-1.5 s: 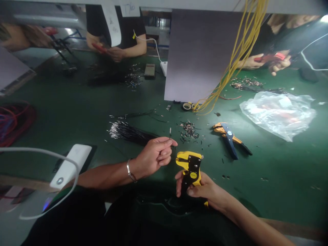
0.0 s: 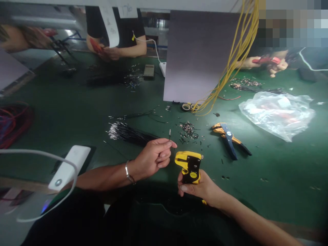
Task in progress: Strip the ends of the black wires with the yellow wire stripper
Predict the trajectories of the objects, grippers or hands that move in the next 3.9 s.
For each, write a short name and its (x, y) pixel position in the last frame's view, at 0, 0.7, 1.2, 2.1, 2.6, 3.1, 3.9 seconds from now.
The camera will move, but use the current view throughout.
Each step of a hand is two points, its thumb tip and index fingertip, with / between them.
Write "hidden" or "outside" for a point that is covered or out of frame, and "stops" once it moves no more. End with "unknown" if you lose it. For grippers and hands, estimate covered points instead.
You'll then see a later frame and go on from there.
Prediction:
yellow and black wire stripper: (193, 175) (193, 173) (188, 167) (183, 161) (183, 160) (189, 157) (187, 154)
thin black wire: (170, 139) (169, 137) (167, 133) (165, 130) (166, 131) (168, 135) (166, 131)
left hand: (173, 144)/(175, 147) (172, 142)/(174, 145) (172, 137)/(172, 143) (170, 133)/(170, 139) (170, 135)/(170, 140) (172, 140)/(174, 144) (171, 135)/(172, 139)
right hand: (180, 188)/(180, 183) (178, 183)/(179, 180) (178, 176)/(180, 176) (179, 164)/(182, 165) (179, 163)/(181, 163) (180, 161)/(175, 155) (179, 162)/(180, 162)

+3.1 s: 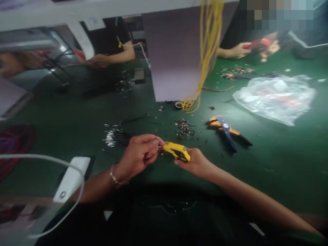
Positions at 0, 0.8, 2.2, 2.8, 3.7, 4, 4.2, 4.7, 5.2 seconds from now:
thin black wire: (156, 138) (154, 134) (146, 127) (150, 129) (153, 132) (153, 132) (153, 133) (154, 132) (151, 131)
left hand: (160, 142)/(162, 146) (159, 138)/(161, 141) (151, 132)/(154, 135) (154, 134)/(157, 137) stops
right hand: (174, 161)/(170, 156) (174, 163)/(176, 162) (175, 159)/(176, 157) (171, 170)/(170, 166) (169, 170)/(172, 168) (169, 169)/(173, 167) (169, 168)/(174, 167) (169, 165)/(178, 172) (176, 165)/(177, 165)

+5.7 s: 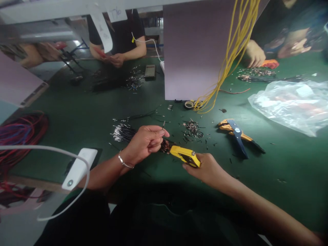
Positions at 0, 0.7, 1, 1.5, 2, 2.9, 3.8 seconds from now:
yellow and black wire stripper: (191, 160) (193, 161) (195, 157) (192, 167) (197, 158) (210, 155) (202, 153)
thin black wire: (162, 128) (164, 130) (164, 130) (165, 132) (163, 130) (156, 123) (154, 121)
left hand: (166, 133)/(168, 138) (167, 134)/(168, 138) (167, 134)/(169, 138) (169, 135)/(169, 139) (167, 134)/(168, 138) (160, 124)/(161, 128) (158, 124)/(160, 128)
right hand: (185, 164)/(189, 168) (188, 165)/(192, 169) (190, 166)/(195, 169) (193, 176)/(197, 178) (193, 170)/(195, 171) (205, 170)/(202, 166) (193, 156)/(194, 154)

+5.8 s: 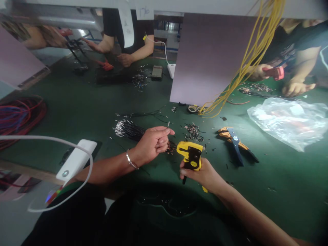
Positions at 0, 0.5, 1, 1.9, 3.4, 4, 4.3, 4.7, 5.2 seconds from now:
yellow and black wire stripper: (193, 163) (193, 164) (193, 164) (193, 162) (195, 157) (195, 157) (196, 157) (198, 158) (193, 154)
thin black wire: (167, 129) (167, 129) (167, 129) (172, 137) (169, 128) (170, 129) (170, 129) (173, 131) (174, 138)
right hand: (180, 170)/(182, 168) (180, 172)/(183, 170) (180, 168)/(185, 170) (183, 163)/(190, 170) (184, 161)/(188, 166) (184, 161)/(188, 166) (185, 162)/(187, 165) (185, 162)/(189, 165) (183, 159)/(188, 166)

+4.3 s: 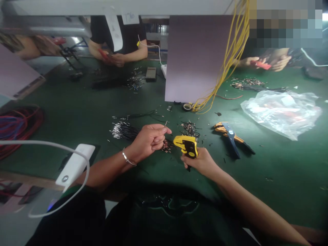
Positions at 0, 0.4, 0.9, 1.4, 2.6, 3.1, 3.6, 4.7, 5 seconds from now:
yellow and black wire stripper: (191, 152) (193, 153) (188, 150) (190, 150) (177, 172) (178, 175) (184, 177) stops
thin black wire: (165, 127) (167, 128) (168, 135) (172, 139) (161, 134) (169, 148) (178, 154) (181, 162) (181, 163)
left hand: (168, 129)/(170, 133) (169, 132)/(172, 135) (173, 137)/(175, 142) (177, 143)/(179, 148) (164, 137)/(168, 141) (169, 152)/(174, 153) (176, 165)/(183, 166) (185, 176)/(189, 179) (188, 175)/(192, 179)
right hand: (182, 159)/(184, 162) (182, 158)/(186, 161) (180, 156)/(185, 162) (180, 156)/(186, 161) (183, 173)/(178, 166) (184, 178)/(178, 170) (183, 149)/(180, 147) (183, 149)/(178, 153) (181, 147)/(179, 154)

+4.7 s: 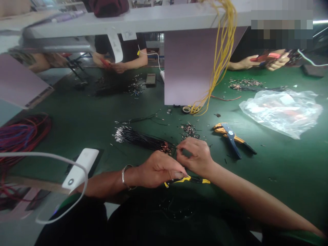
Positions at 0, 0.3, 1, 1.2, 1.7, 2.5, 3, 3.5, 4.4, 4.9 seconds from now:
yellow and black wire stripper: (182, 178) (182, 178) (182, 178) (182, 178) (182, 178) (182, 178) (182, 178) (182, 178) (179, 174) (193, 158)
thin black wire: (179, 163) (179, 163) (163, 141) (160, 136) (166, 140) (165, 141) (169, 146) (171, 147) (166, 140) (165, 138)
left hand: (182, 175)/(187, 178) (186, 174)/(190, 178) (164, 144)/(170, 148) (161, 138)/(166, 143) (163, 136)/(167, 142) (164, 133)/(168, 134) (171, 148)/(170, 150) (172, 148)/(170, 150) (168, 140)/(166, 143) (166, 139)/(164, 141)
right hand: (182, 150)/(177, 154) (180, 148)/(178, 155) (192, 132)/(188, 131) (194, 131)/(191, 133) (182, 142)/(181, 146) (178, 145)/(179, 147) (180, 144)/(182, 147) (186, 144)/(188, 148) (189, 179)/(181, 169) (195, 161)/(189, 159)

